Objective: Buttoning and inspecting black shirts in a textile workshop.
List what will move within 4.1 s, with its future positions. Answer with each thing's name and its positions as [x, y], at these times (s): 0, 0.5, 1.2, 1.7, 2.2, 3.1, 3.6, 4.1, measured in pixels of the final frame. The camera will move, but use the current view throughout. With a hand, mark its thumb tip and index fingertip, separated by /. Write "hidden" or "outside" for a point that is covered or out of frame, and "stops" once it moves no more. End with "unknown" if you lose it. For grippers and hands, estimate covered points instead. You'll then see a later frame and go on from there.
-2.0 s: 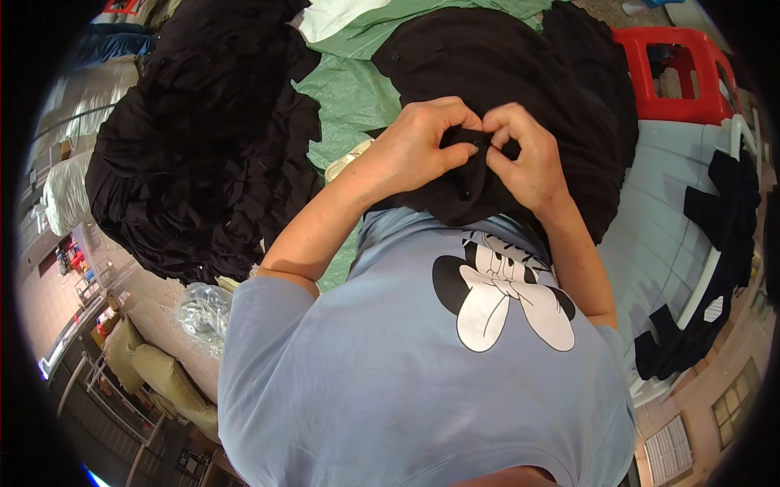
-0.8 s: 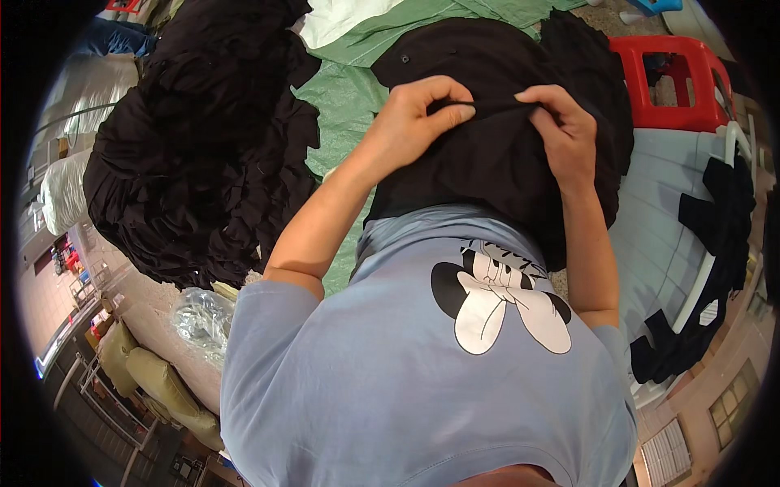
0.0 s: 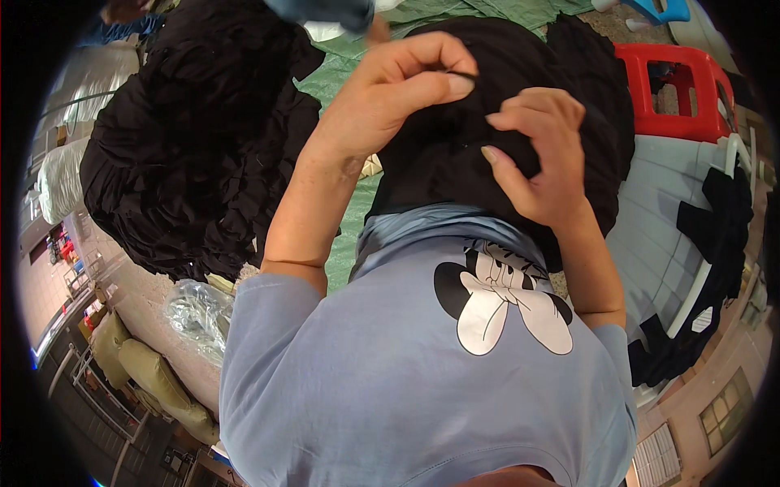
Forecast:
black button-up shirt: [475, 146] [476, 144] [500, 162] [490, 171] [494, 170] [511, 148] [477, 132] [485, 158]
left hand: [461, 90]/[469, 85] [498, 74]/[503, 75] [498, 126]/[501, 123] [498, 139]/[501, 119] [500, 143]/[507, 124] [498, 105]/[490, 100] [476, 64]/[478, 68] [497, 114]/[498, 111]
right hand: [495, 149]/[491, 125] [493, 150]/[484, 131] [520, 144]/[522, 137] [519, 143]/[518, 139] [511, 142]/[520, 127] [555, 122]/[548, 103] [513, 134]/[510, 122] [506, 141]/[510, 127]

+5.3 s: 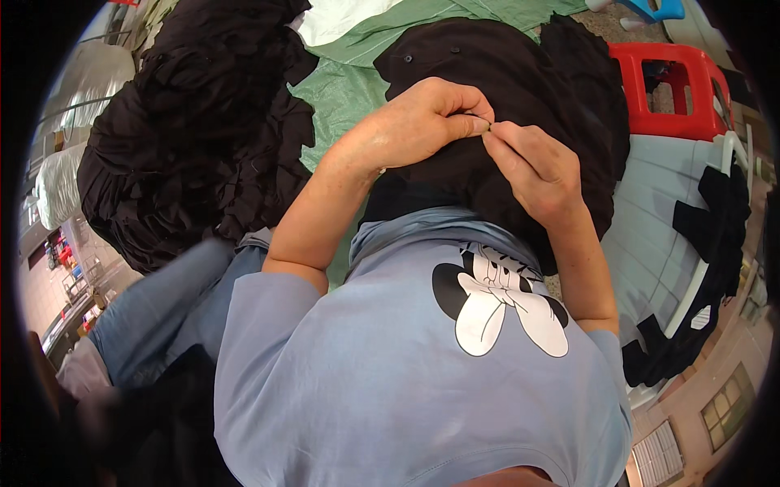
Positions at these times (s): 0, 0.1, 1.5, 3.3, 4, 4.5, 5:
black button-up shirt: [475, 168] [476, 168] [495, 178] hidden hidden hidden hidden
black button-up shirt: [500, 67] [500, 67] [500, 67] [500, 67] [494, 122] [490, 154] [487, 153]
left hand: [484, 127]/[485, 128] [482, 129]/[483, 129] [489, 147]/[491, 141] outside [414, 215]/[416, 200] [442, 161]/[463, 141] [451, 133]/[456, 130]
right hand: [495, 147]/[496, 141] [494, 148]/[496, 142] [515, 156]/[515, 140] [526, 181]/[526, 117] [462, 196]/[454, 184] [471, 213]/[465, 206] [487, 209]/[479, 203]

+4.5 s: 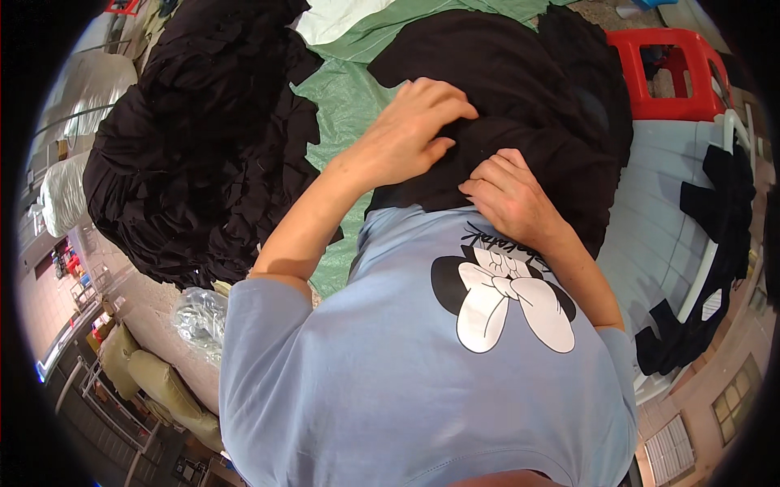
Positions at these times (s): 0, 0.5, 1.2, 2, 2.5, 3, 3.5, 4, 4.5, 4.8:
black button-up shirt: [494, 134] [490, 133] [467, 129] [472, 129] [471, 133] [468, 130] [475, 123] [476, 126] [466, 133] [463, 138]
left hand: [447, 146]/[466, 125] [455, 120]/[460, 117] [416, 98]/[426, 76] [440, 94]/[432, 99] [436, 102]/[436, 99] [432, 69]/[427, 54] [463, 193]/[446, 179] [450, 168]/[442, 153] [444, 119]/[441, 109] [442, 115]/[441, 117]
right hand: [478, 198]/[472, 191] [494, 192]/[486, 185] [487, 133]/[479, 124] [454, 134]/[471, 113] [496, 140]/[496, 130] [493, 126]/[476, 112] [488, 155]/[472, 145] [484, 185]/[477, 181] [487, 143]/[476, 134] [479, 133]/[471, 123]

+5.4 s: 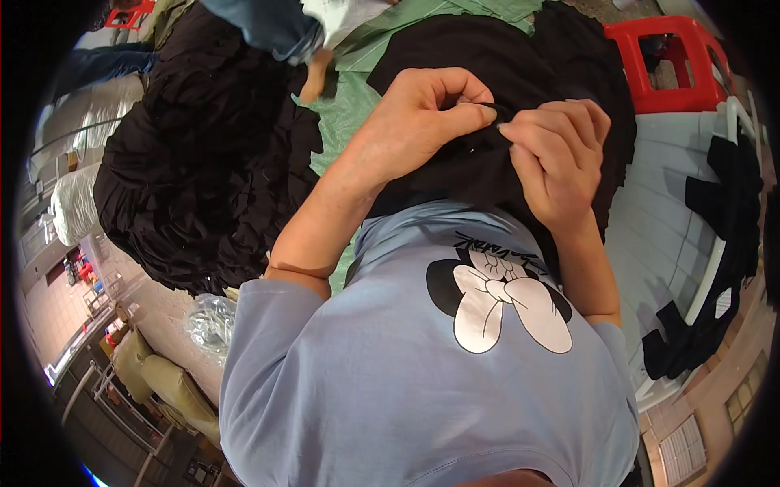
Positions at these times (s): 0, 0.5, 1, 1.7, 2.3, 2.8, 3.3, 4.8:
black button-up shirt: [475, 146] [482, 148] [481, 158] [494, 151] [465, 137] [465, 143] [467, 150] [481, 131]
left hand: [486, 118]/[485, 118] [486, 121]/[489, 112] [474, 142]/[476, 121] [483, 110]/[481, 99] [436, 91]/[436, 92] [462, 101]/[463, 101] [467, 124]/[465, 108] [461, 57]/[456, 52]
right hand: [512, 144]/[511, 132] [500, 133]/[502, 124] [493, 141]/[497, 124] [522, 115]/[532, 112] [497, 131]/[489, 124] [479, 122]/[477, 112] [484, 127]/[483, 119] [536, 92]/[532, 79]

